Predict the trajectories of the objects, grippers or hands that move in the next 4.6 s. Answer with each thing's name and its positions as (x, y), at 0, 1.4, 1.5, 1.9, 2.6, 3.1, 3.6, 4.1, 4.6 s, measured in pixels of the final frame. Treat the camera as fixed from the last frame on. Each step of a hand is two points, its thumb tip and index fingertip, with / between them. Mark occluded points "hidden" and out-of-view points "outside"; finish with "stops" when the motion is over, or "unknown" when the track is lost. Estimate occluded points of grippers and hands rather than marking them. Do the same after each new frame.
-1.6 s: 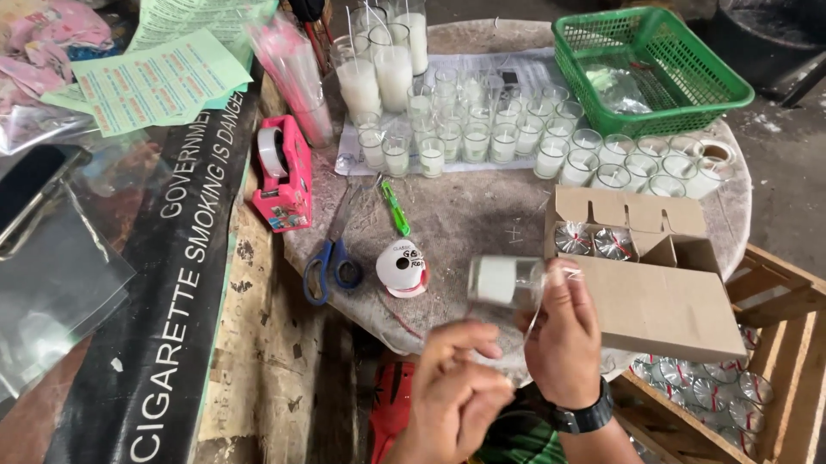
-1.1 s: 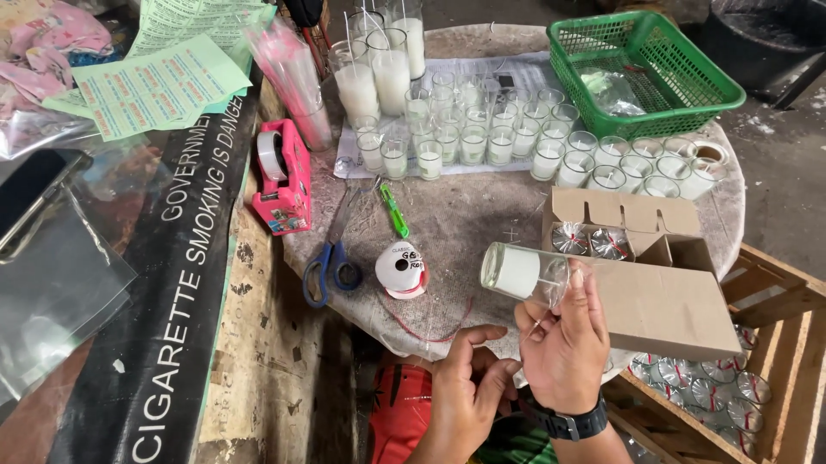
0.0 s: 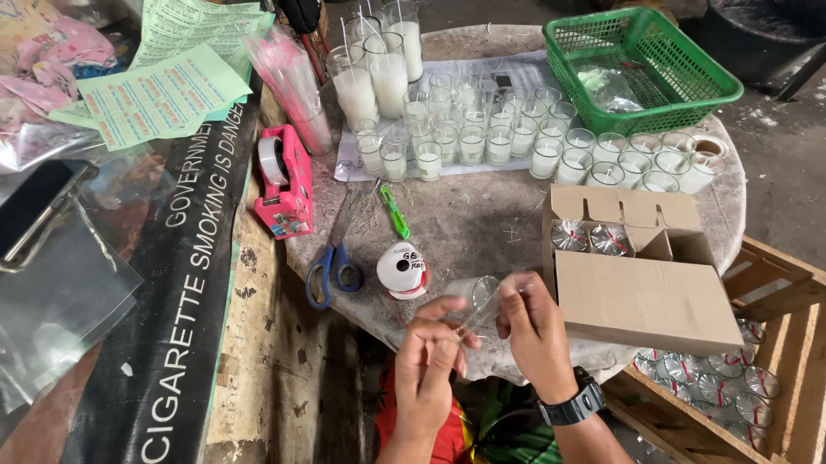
thin silver tie string: (475, 313) hidden hidden (450, 291) (467, 281) (478, 275) (474, 279) (471, 282) (475, 291)
left hand: (451, 339)/(456, 344) (459, 327)/(452, 335) (454, 326)/(452, 338) (404, 287)/(405, 283) (479, 313)/(481, 316) (469, 284)/(466, 280) (466, 285)/(469, 296) (456, 278)/(450, 283) (458, 250)/(464, 260)
right hand: (505, 288)/(499, 299) (488, 322)/(461, 304) (480, 312)/(462, 297) (480, 297)/(472, 297) (490, 300)/(473, 286) (490, 293)/(484, 292) (493, 306)/(487, 293) (500, 327)/(501, 330) (523, 373)/(511, 362)

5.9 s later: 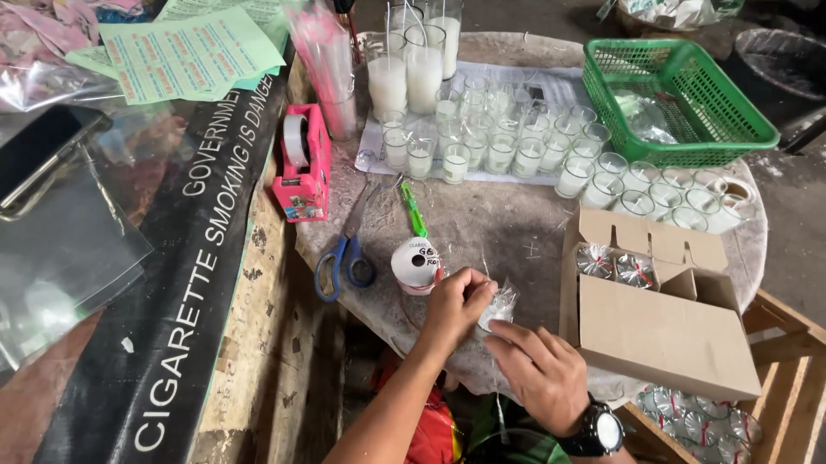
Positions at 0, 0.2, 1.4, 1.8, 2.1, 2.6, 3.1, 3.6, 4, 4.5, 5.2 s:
blue-handled scissors: (347, 242) (347, 242) (347, 242) (347, 242) (347, 242) (347, 242) (346, 237) (339, 295) (459, 395) (477, 394) (478, 402)
thin silver tie string: (492, 309) (495, 298) hidden (503, 308) (496, 306) (494, 308) (493, 321) (491, 336) (518, 307) (543, 276) (546, 275)
left hand: (496, 285)/(488, 294) (484, 289)/(482, 291) (496, 303)/(491, 313) (499, 299)/(494, 307) (484, 304)/(466, 307) (468, 292)/(446, 299) (330, 260)/(333, 243) (359, 321)/(349, 308) (452, 460)/(461, 422) (471, 444)/(461, 430) (468, 459)/(469, 435)
right hand: (495, 341)/(489, 338) (511, 315)/(504, 314) (522, 313)/(520, 307) (510, 320)/(511, 319) (534, 333)/(524, 346) (526, 343)/(524, 346) (489, 325)/(491, 300) (501, 317)/(491, 311) (559, 298)/(528, 313) (561, 299)/(543, 338) (562, 295)/(546, 335)

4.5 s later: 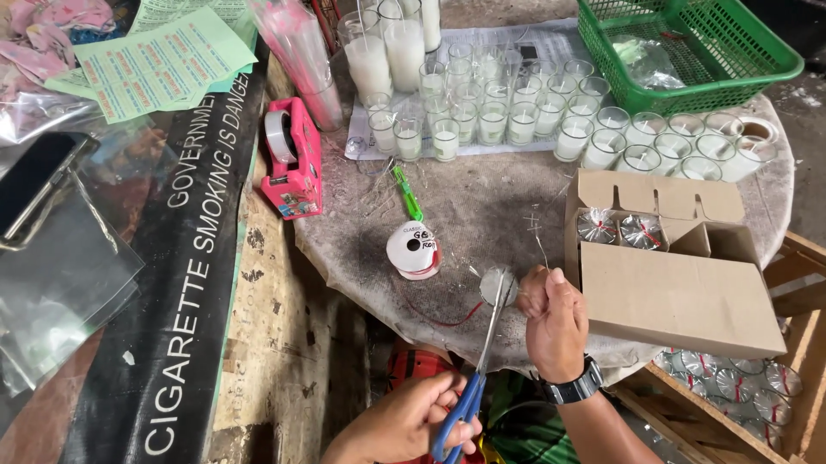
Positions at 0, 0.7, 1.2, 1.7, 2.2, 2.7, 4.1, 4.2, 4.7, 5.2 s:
small glass candle in clear wrap: (498, 287) (497, 291) (490, 300) (479, 290) (502, 268) (498, 282) stops
blue-handled scissors: (478, 378) (478, 387) (482, 362) (423, 326) (328, 239) (347, 233) stops
thin silver tie string: (539, 250) (543, 249) (530, 252) (523, 291) hidden hidden hidden hidden hidden hidden
left hand: (475, 429)/(467, 415) (472, 443)/(476, 418) (480, 412)/(480, 395) (434, 367)/(432, 329) (326, 254)/(326, 265) (413, 269)/(413, 251) (458, 258)/(465, 249) (461, 262)/(470, 251) (463, 243)/(461, 248) (480, 245)/(478, 247)
right hand: (559, 273)/(544, 315) (560, 269)/(547, 312) (549, 276)/(537, 322) (517, 297)/(521, 268) (489, 295)/(523, 244) (471, 320)/(475, 321) (492, 283)/(490, 265) (503, 279)/(496, 275) (517, 302)/(520, 266) (506, 259)/(499, 245)

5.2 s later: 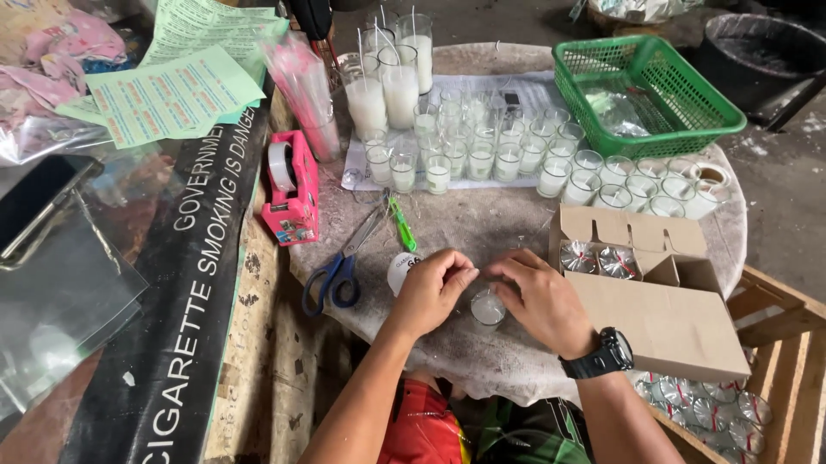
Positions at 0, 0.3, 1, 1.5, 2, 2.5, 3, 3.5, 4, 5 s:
left hand: (472, 272)/(470, 274) (475, 268)/(473, 270) (453, 286)/(455, 281) (476, 307)/(465, 309) (494, 324)/(492, 324) (467, 320)/(471, 326) (473, 310)/(472, 316) (473, 305)/(471, 304) (472, 306)/(468, 317) (463, 340)/(452, 345)
right hand: (495, 286)/(489, 273) (502, 280)/(488, 259) (499, 296)/(493, 290) (515, 314)/(514, 312) (517, 318)/(512, 299) (499, 315)/(496, 309) (489, 319)/(486, 312) (492, 316)/(492, 307) (496, 310)/(491, 306) (482, 311)/(485, 308)

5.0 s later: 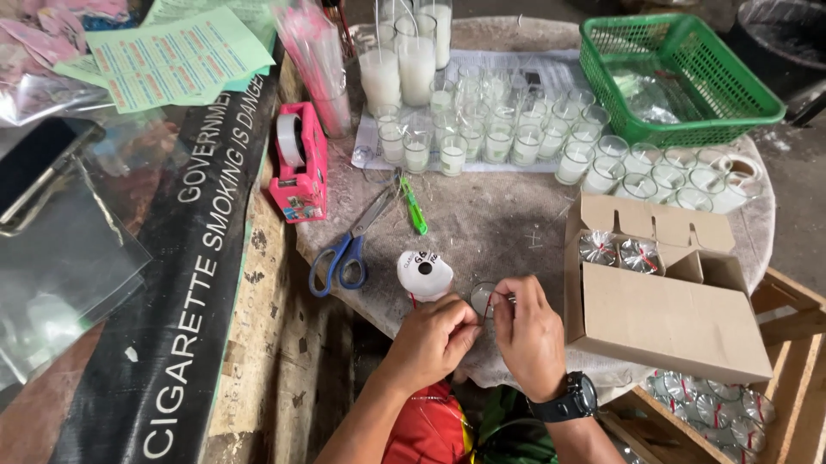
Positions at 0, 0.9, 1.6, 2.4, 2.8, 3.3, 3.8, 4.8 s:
small glass candle in clear wrap: (485, 300) (485, 300) (485, 300) (485, 300) (505, 289) (495, 290) stops
blue-handled scissors: (350, 238) (350, 238) (350, 238) (354, 239) (342, 272) (356, 303) (460, 394) (487, 351)
left hand: (477, 327)/(466, 332) (477, 328)/(458, 338) (479, 340)/(463, 349) (356, 271)/(339, 248) (338, 304)/(326, 271) (397, 336)/(385, 300) (462, 444)/(447, 423) (497, 394)/(493, 373)
right hand: (499, 299)/(501, 296) (501, 299)/(490, 292) (493, 292)/(490, 295) (476, 312)/(517, 261) (489, 313)/(516, 283) (522, 306)/(520, 306) (529, 304)/(520, 311) (532, 305)/(523, 309)

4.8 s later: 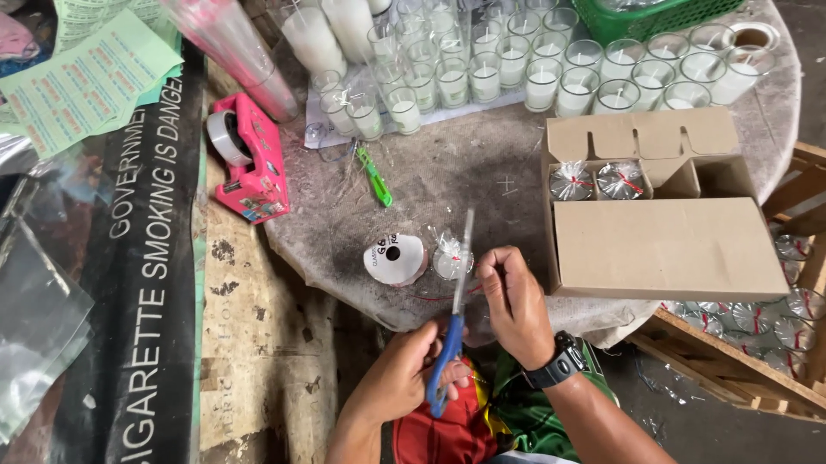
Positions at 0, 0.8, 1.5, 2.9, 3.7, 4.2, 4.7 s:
small glass candle in clear wrap: (450, 260) (450, 259) (453, 266) (691, 157) (679, 180) stops
blue-handled scissors: (456, 322) (401, 308) (404, 288) (332, 225) (307, 223) (307, 212) (308, 202)
left hand: (467, 368)/(463, 345) (382, 359)/(380, 310) (369, 334)/(378, 274) (350, 256)/(330, 232) (327, 253)/(297, 227) (283, 220)/(286, 226) (305, 211)/(302, 229)
right hand: (489, 268)/(484, 273) (472, 264)/(462, 254) (461, 262)/(452, 260) (683, 165)/(700, 114) unknown

